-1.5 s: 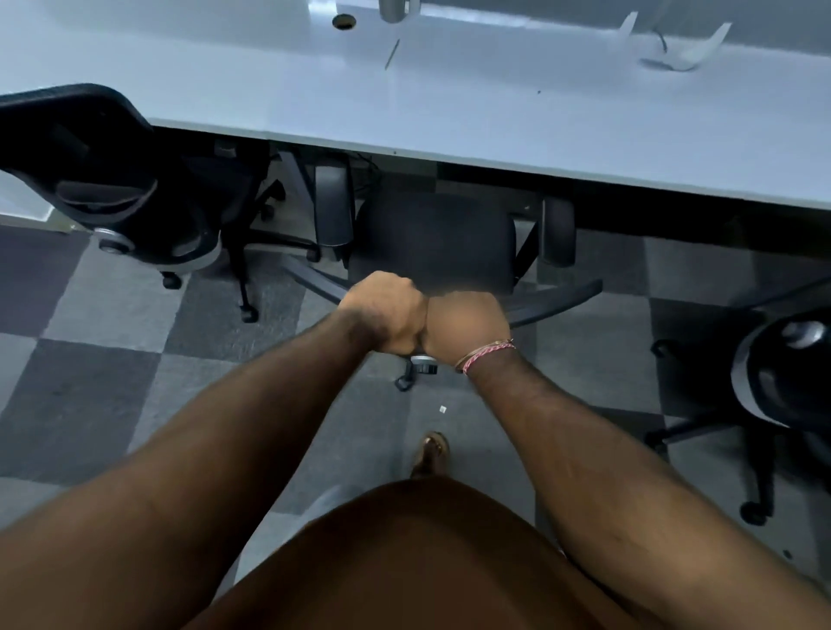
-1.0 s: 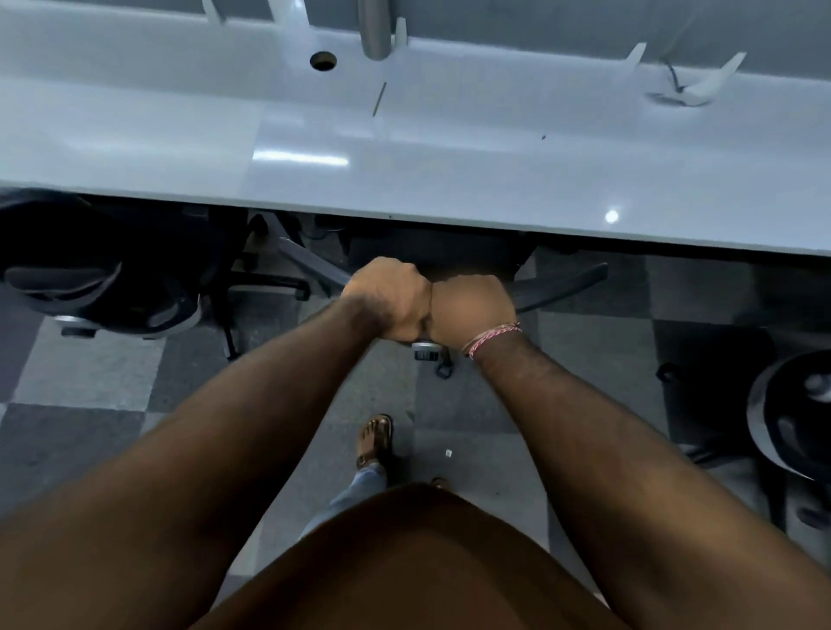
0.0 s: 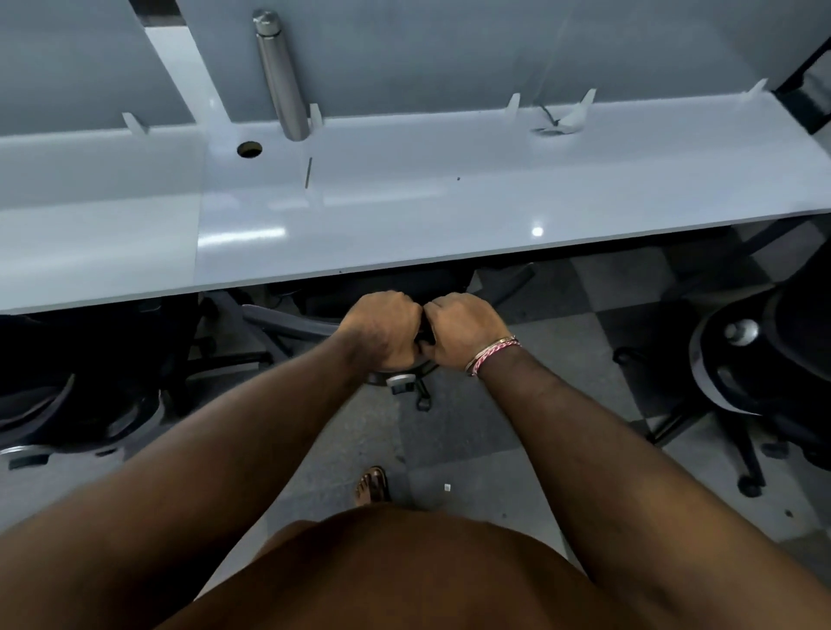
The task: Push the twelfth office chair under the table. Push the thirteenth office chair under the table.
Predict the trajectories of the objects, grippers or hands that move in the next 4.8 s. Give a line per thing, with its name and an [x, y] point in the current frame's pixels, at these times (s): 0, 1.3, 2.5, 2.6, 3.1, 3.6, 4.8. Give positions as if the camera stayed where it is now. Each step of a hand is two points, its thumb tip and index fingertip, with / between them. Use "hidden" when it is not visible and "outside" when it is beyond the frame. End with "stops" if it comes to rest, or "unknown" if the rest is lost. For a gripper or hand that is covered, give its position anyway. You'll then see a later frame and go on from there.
black mesh-back office chair: [766, 351] [766, 351] outside outside outside outside outside
left hand: [418, 339]/[406, 332] outside outside outside outside outside outside
right hand: [425, 345]/[439, 328] outside outside outside outside outside outside

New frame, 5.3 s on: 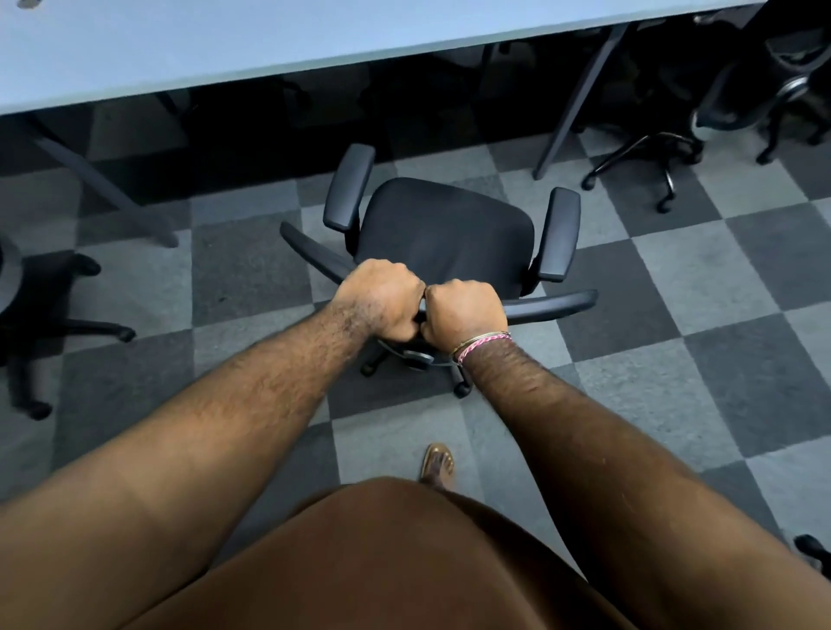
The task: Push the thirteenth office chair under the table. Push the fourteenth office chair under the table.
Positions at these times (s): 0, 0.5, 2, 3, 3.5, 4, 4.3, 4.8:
black mesh-back office chair: [439, 262] [504, 160] [562, 34] [564, 33] [499, 4] [499, 4] [499, 4] hidden
left hand: [417, 320]/[406, 308] [488, 203]/[477, 195] [588, 40]/[577, 39] [592, 2]/[582, 1] outside [369, 61]/[359, 71] [284, 113]/[274, 124] [83, 121]/[83, 130]
right hand: [433, 314]/[439, 312] [505, 195]/[510, 197] [596, 39]/[601, 36] [592, 7]/outside outside [370, 63]/[361, 62] [283, 105]/[271, 107] [78, 108]/[73, 115]

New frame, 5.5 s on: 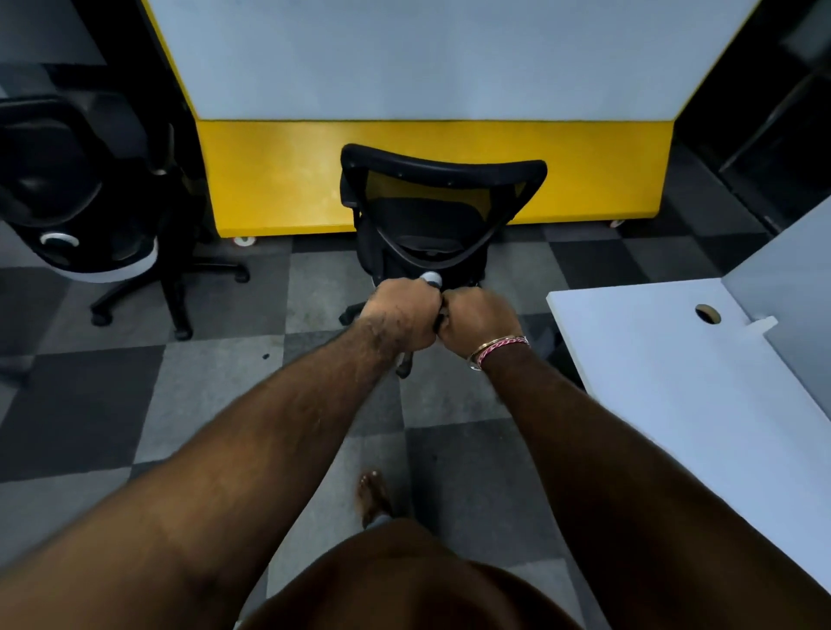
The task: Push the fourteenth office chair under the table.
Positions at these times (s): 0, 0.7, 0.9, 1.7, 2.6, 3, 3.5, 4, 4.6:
black mesh-back office chair: [428, 234] [433, 220] [432, 219] [425, 221] [396, 280] [368, 337] [312, 395] [286, 438] [366, 453]
left hand: [426, 317]/[423, 312] [436, 176]/[435, 168] [433, 174]/[431, 171] [416, 186]/[407, 176] [352, 271]/[332, 256] [291, 353]/[271, 336] [179, 417]/[166, 404] [142, 465]/[139, 445] [268, 451]/[268, 434]
right hand: [445, 315]/[449, 310] [445, 171]/[450, 165] [439, 175]/[449, 166] [415, 183]/[429, 183] [351, 265]/[364, 267] [289, 351]/[309, 352] [180, 422]/[203, 432] [139, 472]/[146, 493] [271, 467]/[277, 487]

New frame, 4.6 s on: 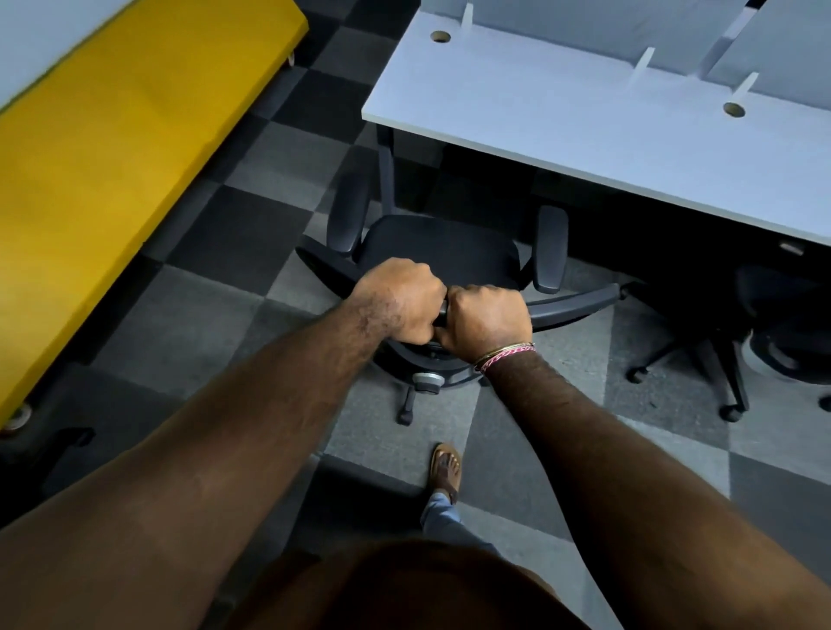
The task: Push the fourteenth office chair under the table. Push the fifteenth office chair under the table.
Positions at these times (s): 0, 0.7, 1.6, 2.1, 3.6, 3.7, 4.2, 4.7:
black mesh-back office chair: [441, 283] [522, 173] [517, 145] [528, 158] hidden hidden hidden hidden
left hand: [428, 321]/[415, 314] [514, 181]/[508, 172] [509, 144]/[502, 136] [517, 118]/[507, 106] outside outside outside outside
right hand: [440, 326]/[462, 319] [524, 184]/[539, 180] [514, 145]/[531, 135] [521, 126]/[534, 108] outside outside outside outside

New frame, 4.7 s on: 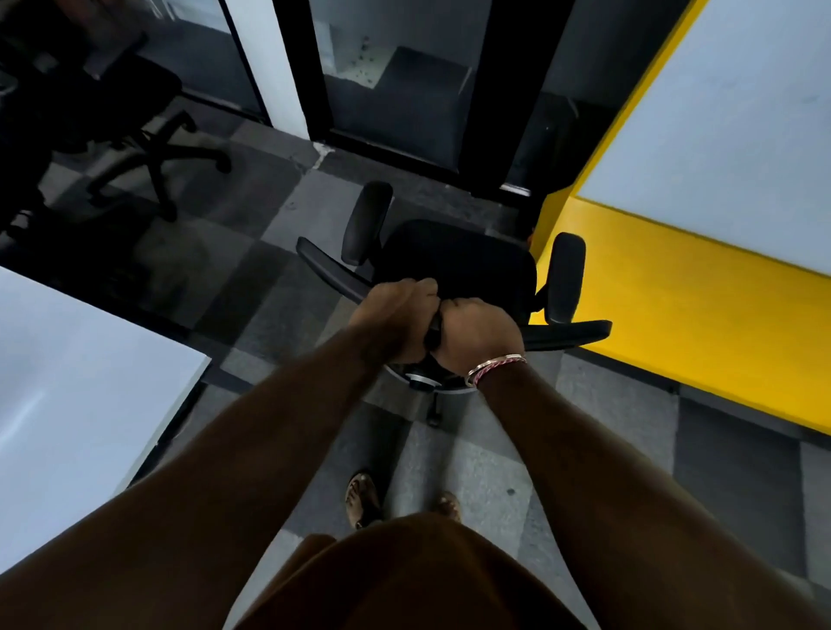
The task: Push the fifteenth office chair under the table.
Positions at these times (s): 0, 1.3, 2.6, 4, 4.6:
black mesh-back office chair: [452, 296] [422, 418] outside outside outside
left hand: [432, 336]/[430, 313] [448, 556]/[431, 544] outside outside outside
right hand: [433, 333]/[445, 321] [467, 562]/[468, 539] outside outside outside

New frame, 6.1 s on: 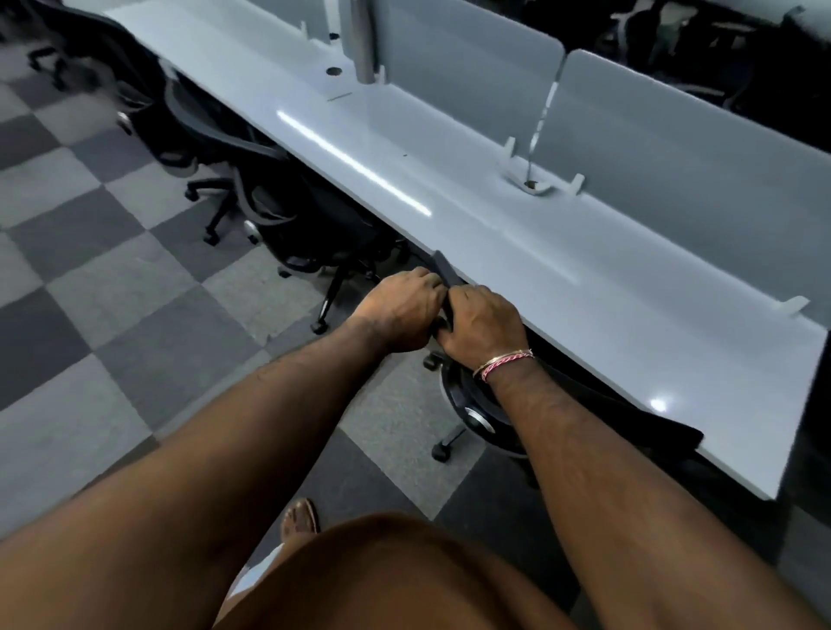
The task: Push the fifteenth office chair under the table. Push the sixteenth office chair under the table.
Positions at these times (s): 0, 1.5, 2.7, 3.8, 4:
left hand: [437, 319]/[437, 306] outside outside outside outside
right hand: [443, 325]/[457, 314] outside outside outside outside

